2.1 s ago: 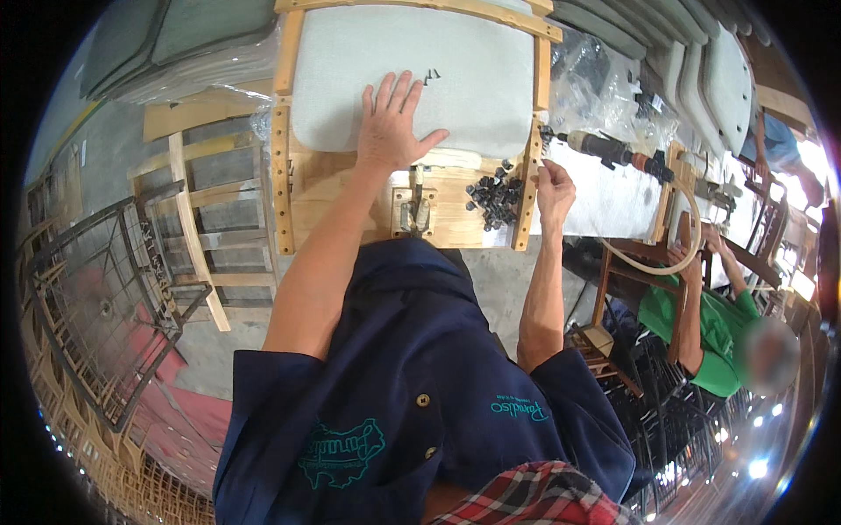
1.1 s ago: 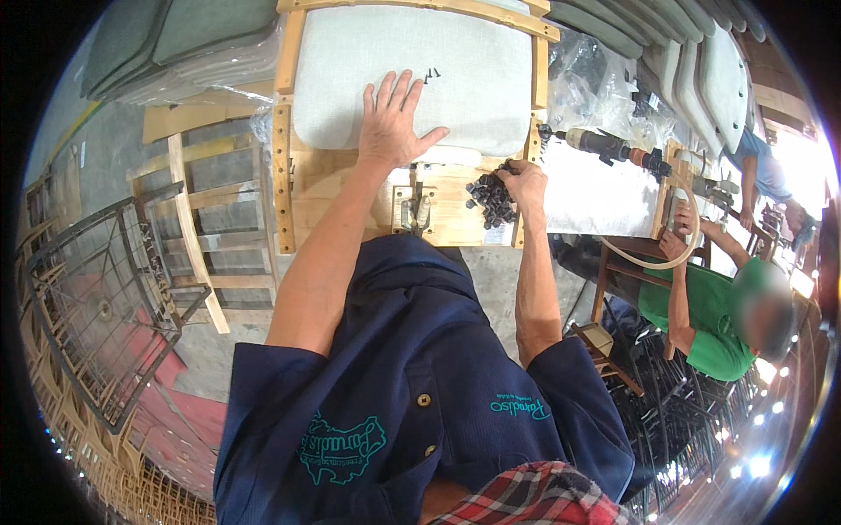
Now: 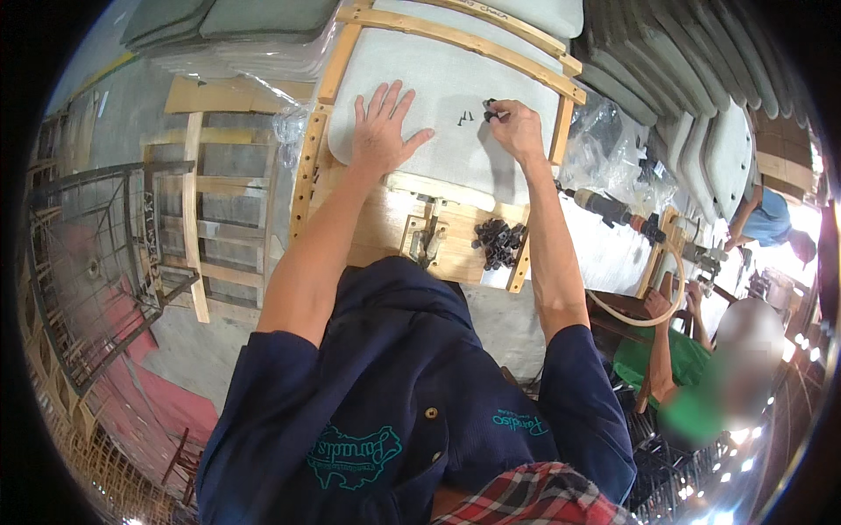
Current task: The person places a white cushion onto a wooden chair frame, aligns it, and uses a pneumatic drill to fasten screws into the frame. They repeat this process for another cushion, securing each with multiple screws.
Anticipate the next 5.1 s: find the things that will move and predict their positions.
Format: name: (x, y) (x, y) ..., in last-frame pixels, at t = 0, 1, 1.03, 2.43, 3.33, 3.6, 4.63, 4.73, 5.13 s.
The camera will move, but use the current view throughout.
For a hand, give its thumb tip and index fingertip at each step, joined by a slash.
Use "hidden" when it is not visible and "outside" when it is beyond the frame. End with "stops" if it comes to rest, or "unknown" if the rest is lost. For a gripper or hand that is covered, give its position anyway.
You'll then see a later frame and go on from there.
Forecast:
black plastic clip: (490, 105) (480, 60) (479, 61) (474, 55) stops
black plastic clip: (490, 114) (489, 118) (489, 118) (488, 116) (405, 34) (399, 37) stops
right hand: (497, 119)/(494, 106) (486, 61)/(485, 56) (485, 61)/(483, 55) (494, 118)/(501, 113) (413, 32)/(412, 25) (408, 32)/(406, 27) (491, 70)/(497, 68) (519, 94)/(524, 94) (503, 122)/(508, 120)

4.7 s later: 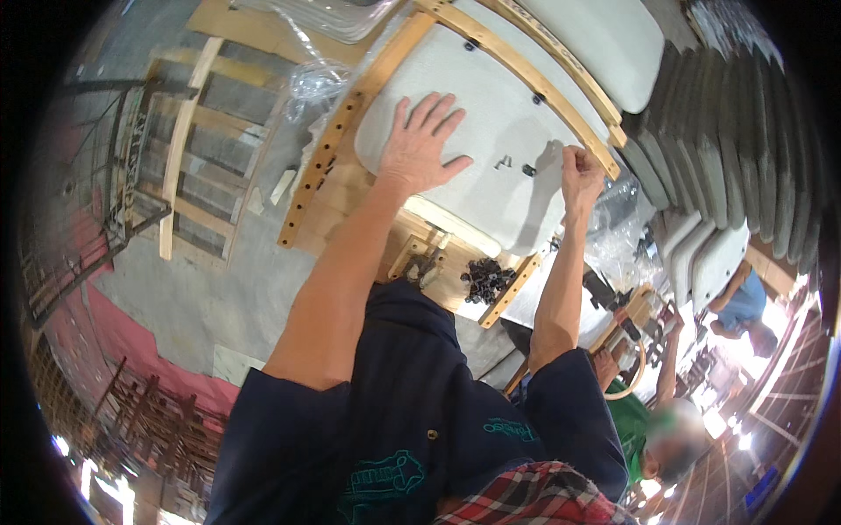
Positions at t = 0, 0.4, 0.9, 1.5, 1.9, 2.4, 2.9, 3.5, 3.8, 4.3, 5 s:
pneumatic drill with hose: (595, 289) (595, 289) (595, 289) (595, 289) (595, 289) (596, 288) (622, 324) (604, 375) (619, 387) (616, 387) (619, 371)
black plastic clip: (528, 171) (531, 168) (583, 149) stops
small dark screw: (510, 161) (510, 161) (510, 161) (510, 161) (510, 161) (510, 161) (510, 161) (514, 156) (534, 204) (545, 223) (561, 226)
left hand: (466, 158)/(460, 111) (461, 156)/(455, 109) (460, 157)/(454, 110) (458, 157)/(452, 109) (454, 154)/(450, 108) (446, 147)/(447, 102) (500, 153)/(494, 136) (527, 167)/(519, 160) (528, 190)/(529, 196) (537, 207)/(540, 214) (565, 229)/(576, 239)
right hand: (562, 149)/(565, 149) (535, 169)/(539, 168) (584, 148)/(588, 148) (578, 161)/(582, 156) (571, 174)/(580, 169) (570, 256)/(577, 265) (610, 279)/(619, 280) (599, 336)/(612, 334) (613, 342)/(630, 334) (615, 342)/(632, 337) (623, 329)/(636, 325)

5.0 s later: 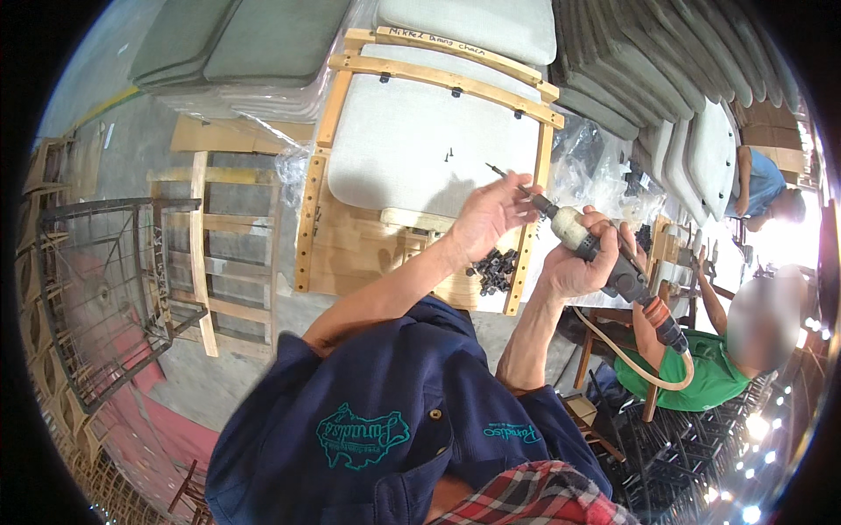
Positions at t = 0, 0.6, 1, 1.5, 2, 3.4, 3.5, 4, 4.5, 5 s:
pneumatic drill with hose: (612, 262) (620, 234) (605, 195) (555, 114) (530, 86) (523, 62) (521, 62) (517, 64) (502, 57) (506, 54)
small dark screw: (491, 167) (497, 152) (494, 138) (471, 90) (457, 81) (448, 83) stops
left hand: (510, 175)/(528, 180) (518, 184)/(512, 181) (450, 96)/(447, 74) (451, 95)/(450, 78) stops
right hand: (610, 234)/(623, 224) (614, 202)/(624, 196) (595, 174)/(605, 170) (535, 99)/(549, 96) (506, 75)/(524, 72) (495, 64)/(498, 68) (494, 64)/(499, 67) (488, 63)/(504, 54) (481, 62)/(474, 66) (485, 64)/(473, 65)

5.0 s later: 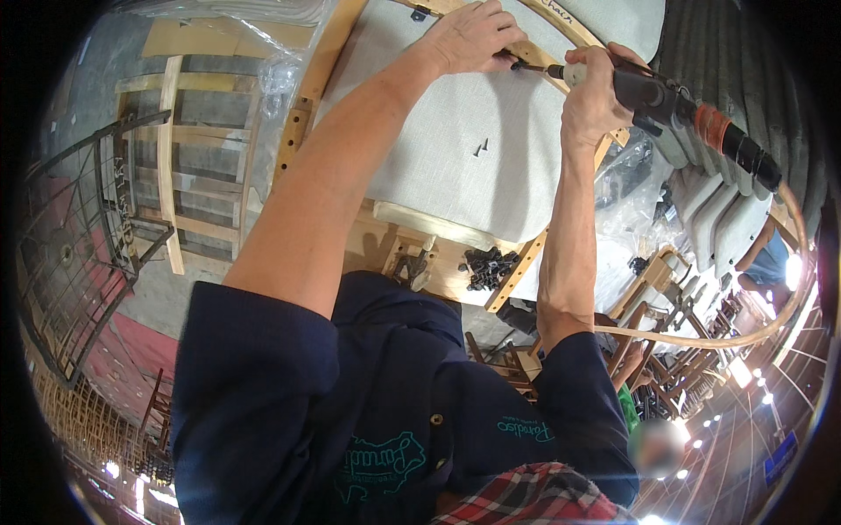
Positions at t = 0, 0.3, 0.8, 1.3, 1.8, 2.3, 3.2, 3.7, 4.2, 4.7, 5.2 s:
pneumatic drill with hose: (644, 93) (643, 92) (643, 94) (642, 94) (640, 92) (638, 90) (634, 82) (633, 82) (632, 87) (645, 245) (616, 314)
left hand: (509, 64)/(521, 41) (509, 63)/(522, 40) (508, 63)/(520, 40) (508, 63)/(519, 40) (510, 64)/(519, 40) (511, 62)/(520, 39) (509, 64)/(521, 39) (508, 63)/(519, 38) (508, 63)/(520, 38) (506, 56)/(516, 29) (482, 143)/(472, 125)
right hand: (583, 56)/(567, 51) (579, 53)/(575, 62) (585, 54)/(568, 51) (583, 54)/(573, 57) (586, 47)/(602, 46) (578, 48)/(565, 51) (576, 46)/(568, 52) (575, 41)/(576, 46) (568, 46)/(564, 51) (615, 180)/(639, 183) (610, 270)/(627, 276)

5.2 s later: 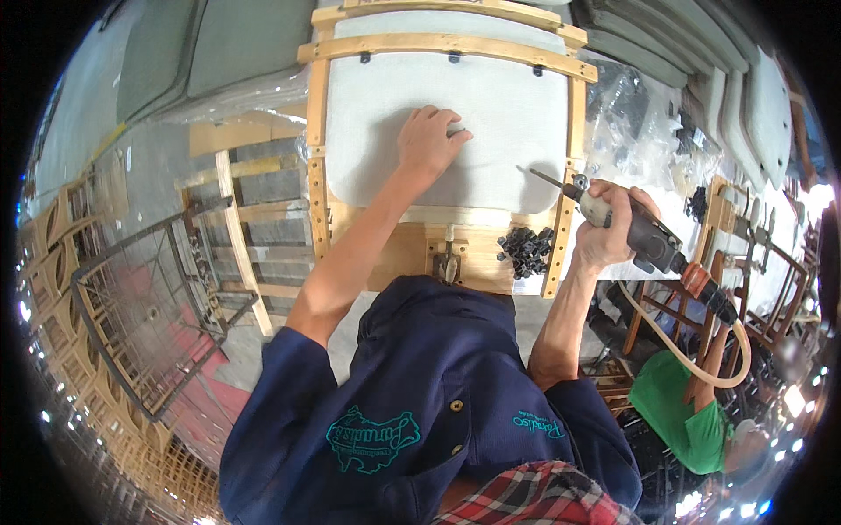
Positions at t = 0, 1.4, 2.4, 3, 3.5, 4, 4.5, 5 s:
pneumatic drill with hose: (644, 236) (667, 220) (635, 106) (636, 97) (642, 101) (642, 103) (614, 73) (590, 63)
small dark screw: hidden (553, 111) (528, 66) (538, 67) (539, 69) (539, 71) hidden hidden
left hand: (466, 135)/(454, 125) (550, 115)/(530, 98) (528, 78)/(528, 53) (530, 74)/(531, 51) (531, 78)/(530, 51) (530, 76)/(529, 51) (525, 77)/(530, 50) (516, 74)/(527, 48)
right hand: (614, 191)/(636, 190) (657, 176)/(672, 175) (596, 67)/(611, 67) (594, 58)/(609, 56) (601, 64)/(621, 62) (600, 67)/(616, 63) (580, 56)/(585, 53) (558, 42)/(569, 38)

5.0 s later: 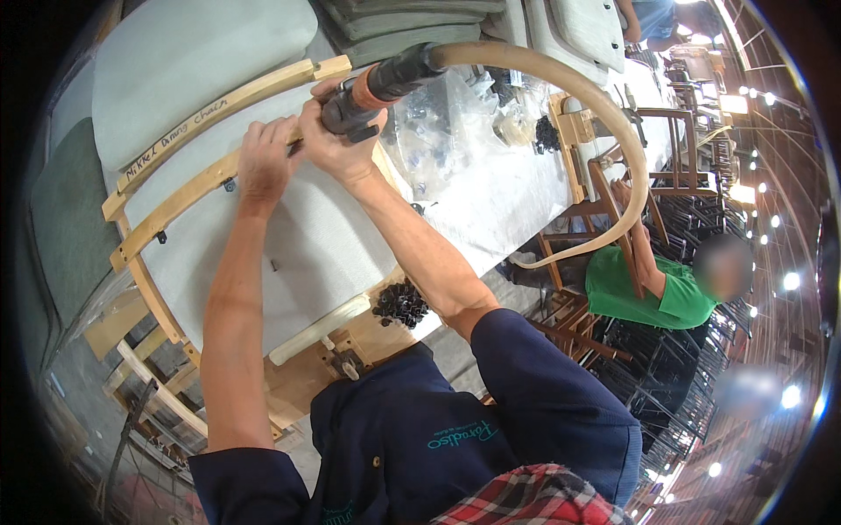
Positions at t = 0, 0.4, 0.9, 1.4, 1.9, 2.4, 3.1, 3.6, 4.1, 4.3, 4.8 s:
pneumatic drill with hose: (352, 105) (350, 107) (388, 94) (383, 90) (382, 91) (374, 89) (459, 235) (438, 305) (434, 314) (440, 307) (446, 317)
small dark screw: (273, 265) (273, 265) (273, 265) (273, 265) (273, 265) (273, 265) (290, 263) (302, 262) (291, 280) (290, 285) (275, 321)
left hand: (299, 147)/(294, 116) (299, 145)/(293, 117) (308, 142)/(301, 115) (313, 143)/(303, 116) (312, 142)/(303, 115) (305, 142)/(293, 121) (280, 260)/(274, 255) (283, 253)/(291, 245) (267, 264)/(284, 262) (264, 269)/(277, 264) (273, 278)/(282, 262)
right hand: (310, 106)/(316, 95) (326, 102)/(329, 90) (332, 93)/(334, 85) (326, 93)/(336, 85) (326, 95)/(335, 82) (327, 90)/(330, 83) (395, 205)/(407, 195) (384, 292)/(400, 277) (376, 301)/(392, 286) (383, 294)/(399, 277) (368, 296)/(371, 283)

